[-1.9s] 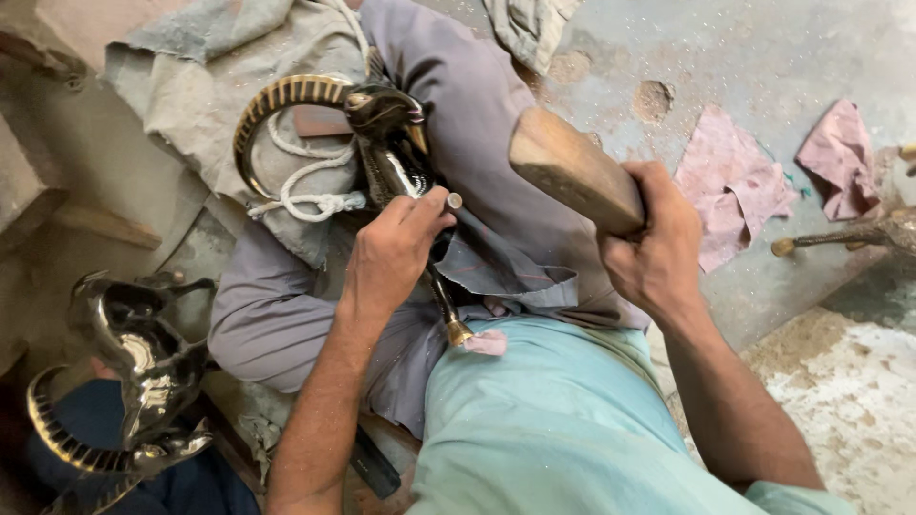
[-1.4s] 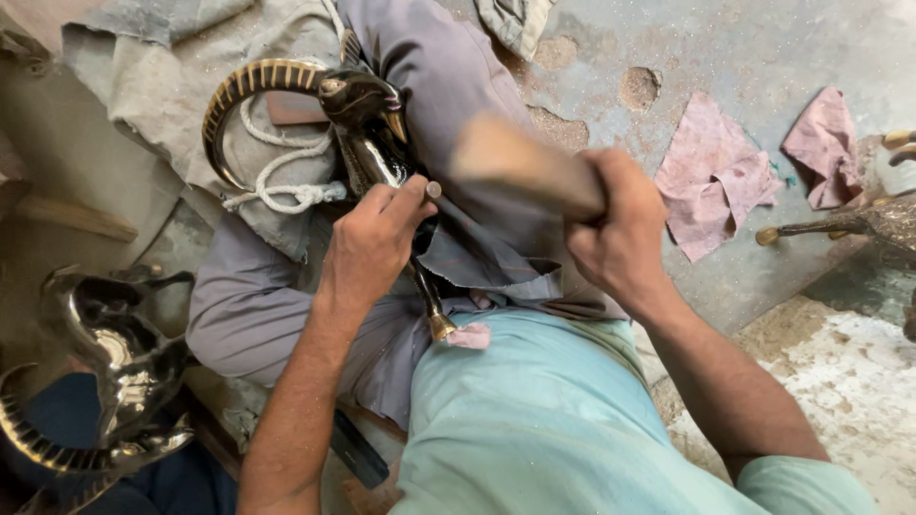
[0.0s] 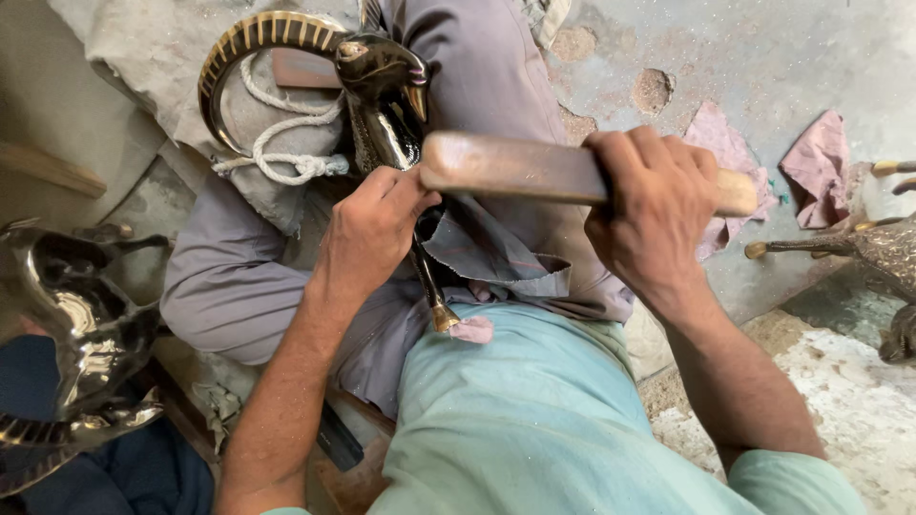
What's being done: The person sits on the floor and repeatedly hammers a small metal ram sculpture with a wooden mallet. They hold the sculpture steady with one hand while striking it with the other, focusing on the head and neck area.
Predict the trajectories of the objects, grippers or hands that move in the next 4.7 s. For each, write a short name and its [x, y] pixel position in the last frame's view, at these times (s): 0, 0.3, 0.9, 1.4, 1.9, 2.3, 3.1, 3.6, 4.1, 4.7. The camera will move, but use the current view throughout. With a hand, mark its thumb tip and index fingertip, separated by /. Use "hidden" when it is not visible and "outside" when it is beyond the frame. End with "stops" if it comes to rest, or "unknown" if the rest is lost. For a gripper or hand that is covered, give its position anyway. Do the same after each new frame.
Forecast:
wooden bar mallet: [587, 175] [586, 151] [564, 176] [542, 157] [548, 126] [528, 121] [527, 152] [507, 114] [483, 146] [454, 139]
small metal chisel: hidden [430, 183] [422, 191] [416, 197] [418, 198] [422, 198] [418, 200] [416, 201] [412, 205] [420, 205]
left hand: [434, 197]/[430, 169] [431, 198]/[428, 169] [426, 202]/[419, 183] [422, 204]/[413, 180] [424, 210]/[411, 186] [427, 211]/[412, 183] [426, 217]/[417, 198] [427, 218]/[408, 192] [425, 220]/[403, 193] [433, 225]/[415, 198]
right hand: [598, 197]/[592, 148] [594, 192]/[588, 146] [583, 191]/[570, 151] [587, 190]/[577, 141] [563, 162]/[557, 129] [561, 153]/[558, 118] [559, 160]/[536, 119] [541, 153]/[529, 117] [544, 149]/[510, 116] [505, 160]/[483, 130]

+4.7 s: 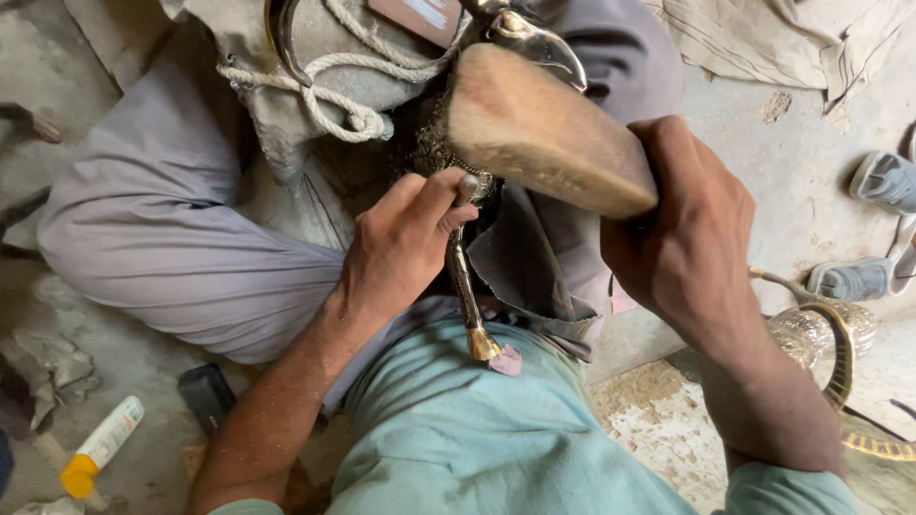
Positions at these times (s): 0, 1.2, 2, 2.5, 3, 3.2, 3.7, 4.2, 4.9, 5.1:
wooden bar mallet: [572, 143] [612, 209] [594, 226] [613, 195] [645, 213] [637, 237] [622, 220] [645, 231] [645, 219] [645, 215]
small metal chisel: [465, 187] [541, 190] [512, 179] [504, 170] [528, 171] [530, 184] [520, 181] hidden hidden hidden
left hand: [472, 213]/[463, 178] [518, 202]/[546, 180] [506, 195]/[526, 169] [496, 197]/[508, 161] [532, 194]/[544, 157] [521, 201]/[541, 175] [511, 196]/[525, 171] [509, 197]/[528, 164] [510, 197]/[523, 165] [517, 196]/[528, 170]
right hand: [616, 186]/[619, 150] [566, 304]/[631, 247] [602, 310]/[649, 245] [617, 292]/[664, 224] [643, 282]/[676, 235] [638, 278]/[669, 233] [629, 272]/[658, 225] [642, 261]/[674, 210] [647, 246]/[672, 204] [651, 248]/[665, 208]

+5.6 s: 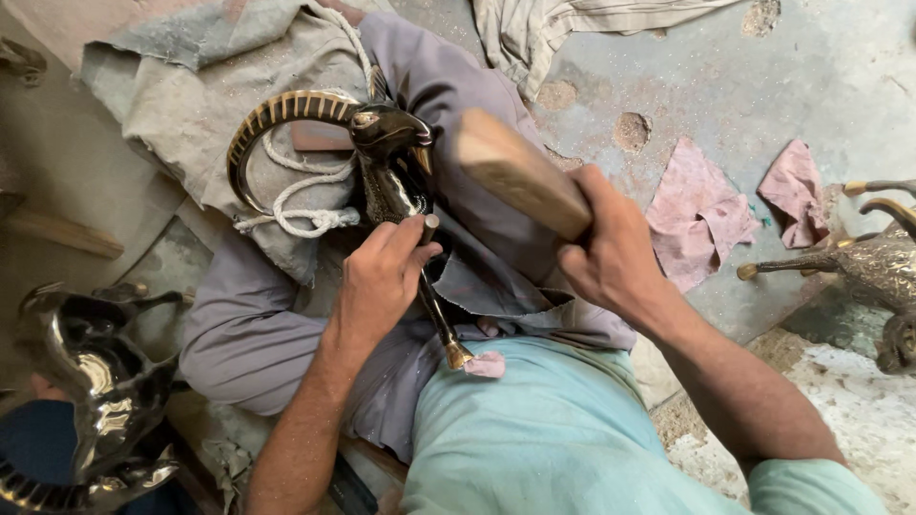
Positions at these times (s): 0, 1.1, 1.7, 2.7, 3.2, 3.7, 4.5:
wooden bar mallet: [537, 183] [483, 171] [573, 214] [575, 252] [574, 251] [575, 247] [600, 210]
small metal chisel: [426, 230] [406, 219] [446, 235] [447, 249] [443, 248] [443, 236] [445, 228]
left hand: [435, 248]/[425, 221] [417, 247]/[399, 227] [439, 251]/[449, 221] [440, 255]/[453, 231] [427, 252]/[449, 232] [429, 248]/[440, 224] [448, 240]/[444, 210]
right hand: [575, 237]/[560, 187] [555, 223]/[539, 166] [605, 254]/[605, 209] [602, 270]/[598, 227] [605, 273]/[599, 227] [601, 274]/[596, 235] [602, 240]/[611, 203]

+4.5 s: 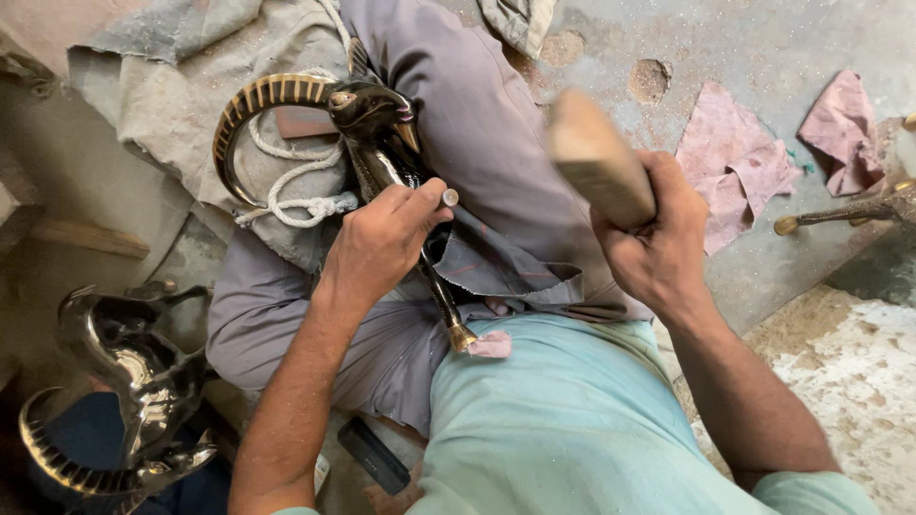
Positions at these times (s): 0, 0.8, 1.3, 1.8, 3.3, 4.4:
wooden bar mallet: [608, 172] [591, 148] [579, 139] [528, 168] [438, 195] [461, 180]
left hand: [447, 214]/[439, 183] [448, 216]/[444, 181] [446, 221]/[440, 191] [436, 221]/[427, 201] [427, 233]/[419, 217] [418, 240]/[407, 219]
right hand: [611, 204]/[620, 163] [604, 209]/[594, 161] [610, 188]/[592, 134] [580, 201]/[554, 146] [477, 206]/[462, 166] [456, 181]/[442, 152]

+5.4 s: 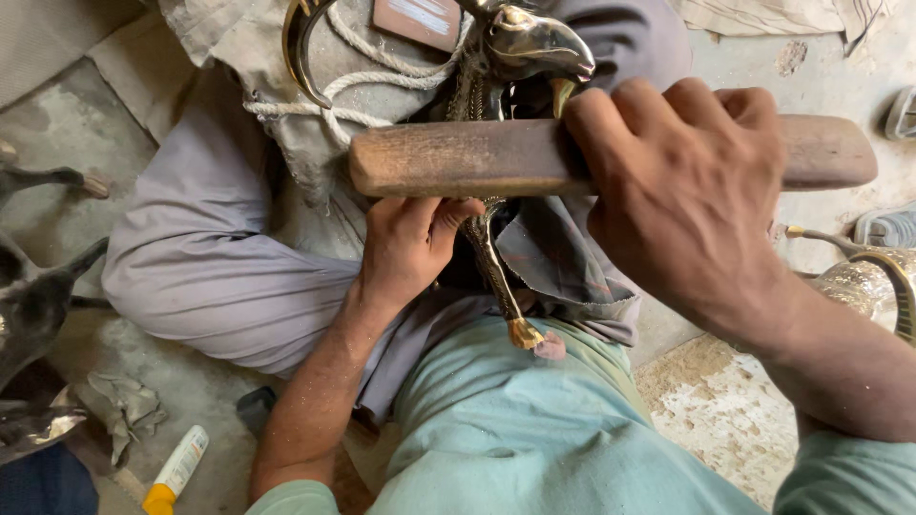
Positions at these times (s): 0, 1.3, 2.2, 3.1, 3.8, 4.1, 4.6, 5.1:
wooden bar mallet: [608, 156] [671, 154] [464, 17] [642, 126] [650, 190] [639, 193] [692, 133] [713, 200]
small metal chisel: hidden [401, 208] [416, 283] [476, 175] [596, 155] [580, 154] [554, 152] [530, 170]
dark metal ram sculpture with gold horns: [472, 112] [472, 112] [460, 138] [461, 131] stops
left hand: [476, 205]/[467, 185] [438, 208]/[425, 196] [435, 311]/[430, 287] [500, 184]/[472, 154] [581, 176]/[602, 136] [583, 168]/[604, 145] [559, 170]/[561, 137] [536, 209]/[522, 172]
right hand: [584, 157]/[595, 126] [628, 243]/[661, 224] [529, 156]/[527, 90] [649, 226]/[653, 181] [652, 237]/[671, 202] [653, 224]/[669, 186] [706, 188]/[721, 153] [712, 181]/[755, 152]

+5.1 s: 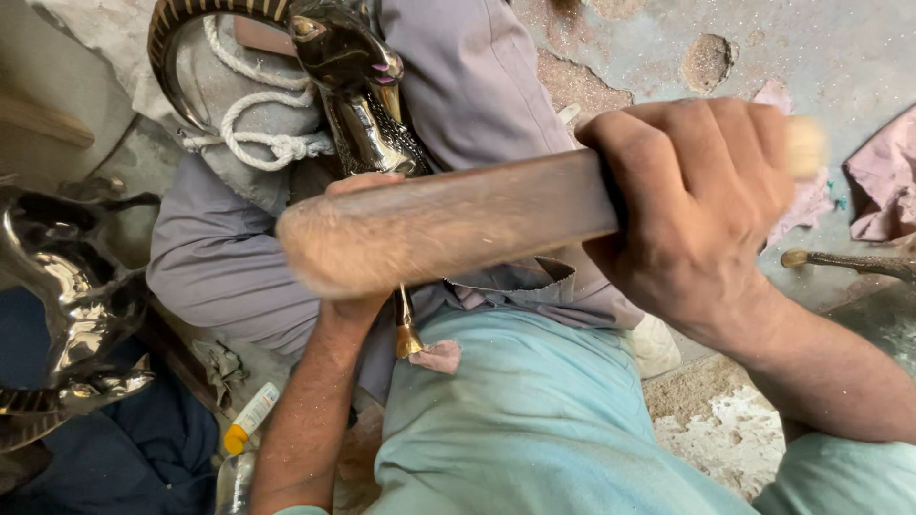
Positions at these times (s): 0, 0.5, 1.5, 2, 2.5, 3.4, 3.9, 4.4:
wooden bar mallet: [558, 203] [530, 215] [644, 75] [508, 106] [522, 205] [513, 185] [517, 157] [555, 123]
small metal chisel: [397, 176] [382, 196] [402, 150] [370, 184] hidden hidden hidden hidden
left hand: [427, 212]/[393, 178] [421, 206]/[403, 180] [420, 177]/[398, 130] [390, 187]/[372, 168] [398, 204]/[368, 199] [389, 196]/[359, 212] [385, 189]/[367, 181] [372, 159]/[352, 141]
right hand: [563, 177]/[607, 132] [610, 142]/[606, 104] [638, 121]/[642, 72] [582, 92]/[586, 93] [509, 171]/[507, 138] [492, 159]/[478, 139] [542, 110]/[520, 99] [629, 110]/[597, 84]

